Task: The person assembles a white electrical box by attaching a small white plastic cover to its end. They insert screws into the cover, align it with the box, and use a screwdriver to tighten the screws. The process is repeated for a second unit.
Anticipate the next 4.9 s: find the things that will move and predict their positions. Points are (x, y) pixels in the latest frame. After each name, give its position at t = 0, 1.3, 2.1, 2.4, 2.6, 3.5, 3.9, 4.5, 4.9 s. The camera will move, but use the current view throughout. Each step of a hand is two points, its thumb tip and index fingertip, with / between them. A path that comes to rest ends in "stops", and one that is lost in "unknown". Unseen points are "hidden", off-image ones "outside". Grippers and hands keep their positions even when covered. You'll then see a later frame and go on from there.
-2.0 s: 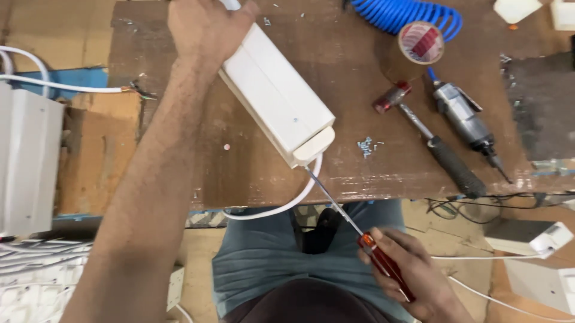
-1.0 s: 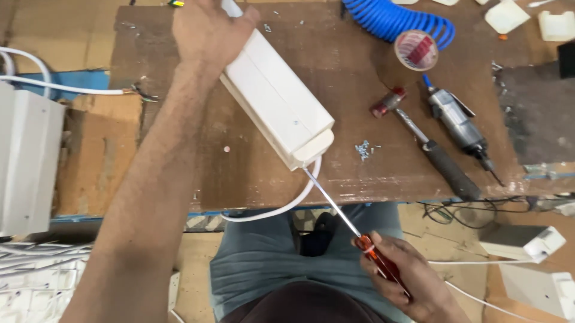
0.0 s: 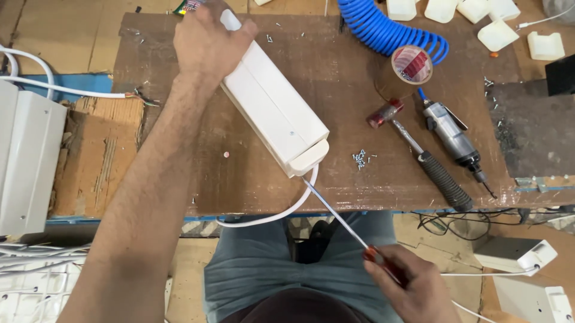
white electrical box with end covers and cable: (270, 100) (270, 103) (273, 104) (271, 103) (263, 99) (255, 102) stops
red-handled screwdriver: (361, 243) (388, 222) (381, 222) (388, 218) (386, 207) (402, 181) (400, 185) (400, 183) (395, 190)
left hand: (251, 24)/(228, 13) (251, 25)/(222, 18) (256, 23)/(228, 10) (250, 22)/(223, 16) (239, 19)/(220, 5) (216, 32)/(204, 18) (223, 34)/(206, 23) (214, 36)/(202, 22) (213, 36)/(200, 21)
right hand: (369, 267)/(375, 257) (403, 243)/(404, 241) (393, 239)/(392, 231) (400, 231)/(402, 222) (401, 221)/(401, 228) (423, 203)/(434, 182) (417, 207)/(421, 192) (413, 204)/(426, 182) (417, 208)/(410, 201)

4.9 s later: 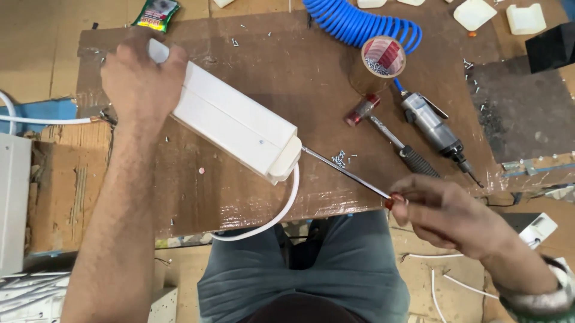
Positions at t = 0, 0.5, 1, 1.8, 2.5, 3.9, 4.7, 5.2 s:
red-handled screwdriver: (379, 192) (380, 192) (377, 194) (373, 202) (377, 201) (372, 197) stops
left hand: (173, 52)/(156, 38) (176, 51)/(158, 36) (173, 48)/(155, 36) (180, 53)/(151, 39) (185, 49)/(154, 40) (178, 48)/(159, 39) stops
right hand: (402, 210)/(395, 202) (406, 196)/(397, 212) (402, 201)/(396, 217) (388, 219)/(392, 206) (402, 200)/(390, 222) (403, 205)/(389, 219) (381, 219)/(393, 198) (385, 222)/(398, 204)

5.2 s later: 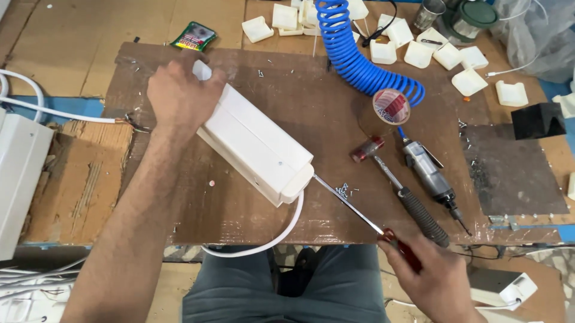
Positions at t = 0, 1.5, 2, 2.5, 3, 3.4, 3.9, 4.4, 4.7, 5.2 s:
red-handled screwdriver: (372, 224) (376, 221) (374, 224) (378, 249) (353, 255) (347, 253) (349, 253) (351, 251) (350, 246) (349, 252)
left hand: (221, 72)/(204, 62) (218, 71)/(200, 60) (219, 72)/(202, 61) (221, 71)/(201, 59) (216, 70)/(199, 56) (217, 70)/(200, 58) (218, 67)/(197, 55) stops
right hand: (385, 248)/(397, 233) (389, 248)/(400, 226) (385, 248)/(392, 228) (394, 276)/(402, 255) (367, 280)/(373, 261) (354, 273)/(366, 254) (360, 275)/(366, 259) (365, 272)/(370, 258) (373, 256)/(370, 270) (368, 254)/(361, 269)

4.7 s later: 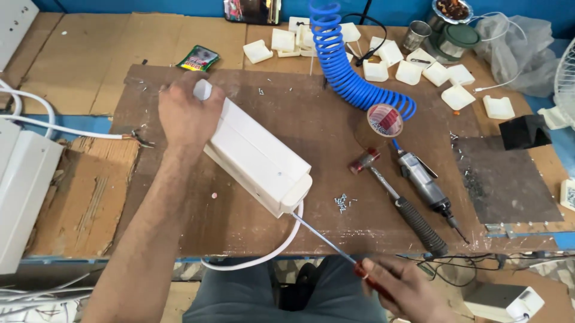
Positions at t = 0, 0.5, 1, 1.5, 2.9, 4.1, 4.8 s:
red-handled screwdriver: (349, 258) (346, 262) (353, 262) (350, 264) (348, 267) (345, 264) (326, 195)
right hand: (371, 268)/(369, 281) (365, 264)/(360, 280) (365, 263)/(367, 287) (368, 267)/(355, 273) (361, 275)/(352, 276) (353, 283)/(351, 274) (333, 226)/(340, 200)

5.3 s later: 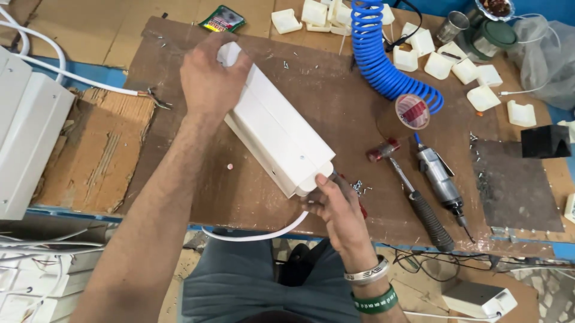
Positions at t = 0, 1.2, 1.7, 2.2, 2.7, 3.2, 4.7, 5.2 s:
white electrical box with end covers and cable: (276, 127) (201, 179) outside outside outside outside outside outside
left hand: (244, 55)/(232, 38) (187, 198)/(179, 187) outside outside (167, 315)/(168, 316) (112, 311)/(115, 307) outside outside

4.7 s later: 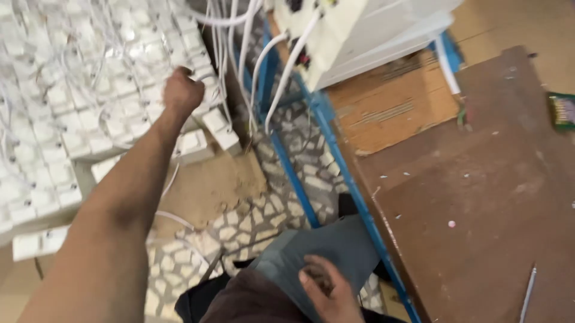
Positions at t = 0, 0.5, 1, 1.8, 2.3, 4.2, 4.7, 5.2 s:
white electrical box with black socket and cable: (368, 22) (368, 22) (368, 22) outside outside outside outside outside
left hand: (200, 78)/(194, 73) outside (352, 48)/(351, 14) (566, 202)/outside (409, 21)/outside unknown

